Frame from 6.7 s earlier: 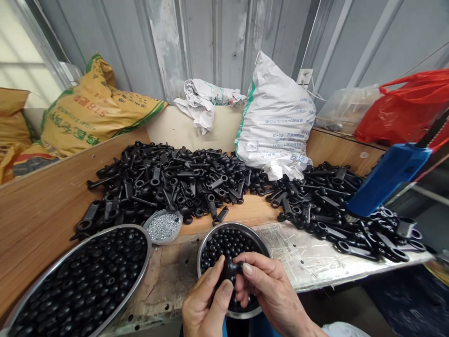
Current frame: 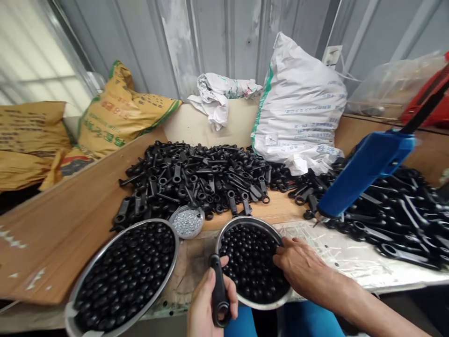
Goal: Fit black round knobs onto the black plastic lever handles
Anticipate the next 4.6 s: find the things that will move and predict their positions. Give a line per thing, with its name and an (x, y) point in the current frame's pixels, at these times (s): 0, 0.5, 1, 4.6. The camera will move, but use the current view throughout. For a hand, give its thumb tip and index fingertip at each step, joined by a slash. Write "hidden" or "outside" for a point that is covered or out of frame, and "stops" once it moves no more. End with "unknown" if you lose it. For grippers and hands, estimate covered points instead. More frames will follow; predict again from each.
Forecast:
black plastic lever handle: (219, 290) (252, 292) (265, 287) (390, 320)
black round knob: hidden hidden (282, 288) (381, 299)
left hand: (210, 267)/(225, 260) (262, 276)/(262, 275) (280, 285)/(275, 273) outside/(352, 286)
right hand: (288, 264)/(282, 273) (285, 267)/(276, 264) (292, 304)/(281, 281) outside

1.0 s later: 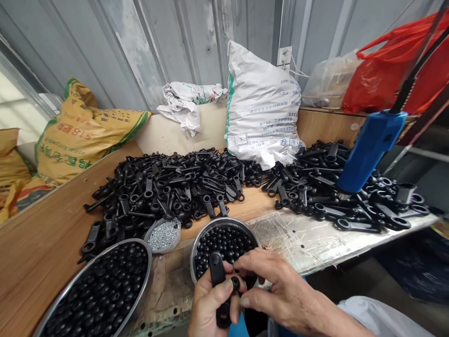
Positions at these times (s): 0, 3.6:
black plastic lever handle: (220, 286) (329, 289)
black round knob: (236, 283) (323, 271)
left hand: (232, 280)/(231, 270) (336, 310)/(302, 265)
right hand: (245, 296)/(234, 277) (346, 307)/(336, 308)

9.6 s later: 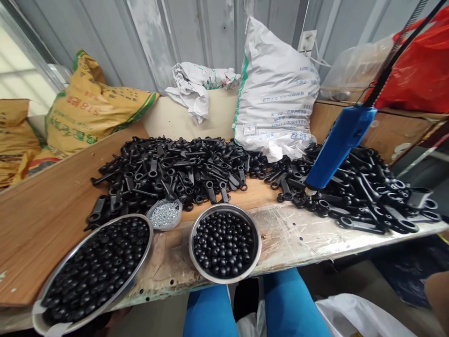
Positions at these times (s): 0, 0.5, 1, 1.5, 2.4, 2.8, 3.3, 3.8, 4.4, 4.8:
black plastic lever handle: (239, 181) (239, 181) (239, 179) (243, 201) (167, 303) (180, 295) (218, 264) (223, 252) (210, 255) (212, 260)
black round knob: hidden hidden hidden hidden hidden hidden (233, 233) (235, 239) (224, 241) (222, 249)

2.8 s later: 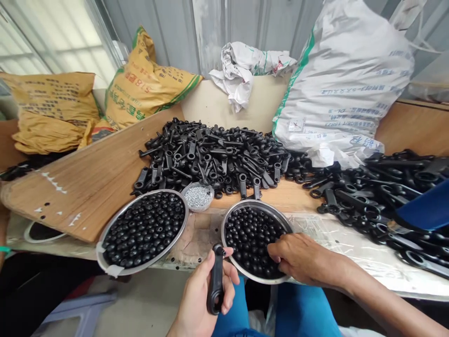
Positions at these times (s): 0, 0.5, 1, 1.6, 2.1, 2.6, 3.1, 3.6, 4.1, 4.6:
black plastic lever handle: (216, 279) (263, 264) (266, 252) (253, 251) (256, 258) (270, 261) (350, 316) (361, 310) outside outside
black round knob: hidden (281, 237) (285, 244) (270, 242) (268, 249) (285, 252) (328, 280) (384, 316) outside hidden
left hand: (212, 251)/(231, 250) (265, 248)/(278, 258) (271, 244)/(276, 240) (263, 251)/(257, 229) (263, 264)/(259, 234) (271, 245)/(286, 252) (358, 330)/(339, 287) (400, 336)/(347, 287) outside outside/(408, 305)
right hand: (285, 261)/(279, 266) (287, 236)/(279, 234) (288, 239)/(277, 238) (274, 239)/(265, 237) (274, 243)/(265, 243) (302, 247)/(283, 233) (358, 334)/(326, 284) (365, 318)/(336, 287) outside outside

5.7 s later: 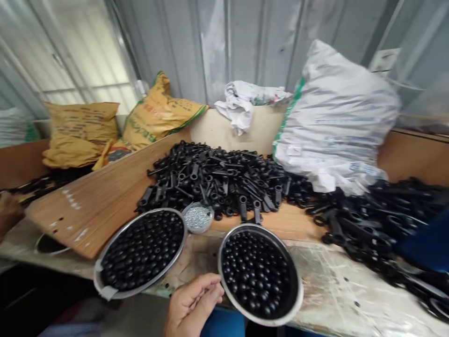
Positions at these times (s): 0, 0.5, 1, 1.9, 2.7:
black plastic lever handle: hidden hidden hidden (201, 194) (229, 308)

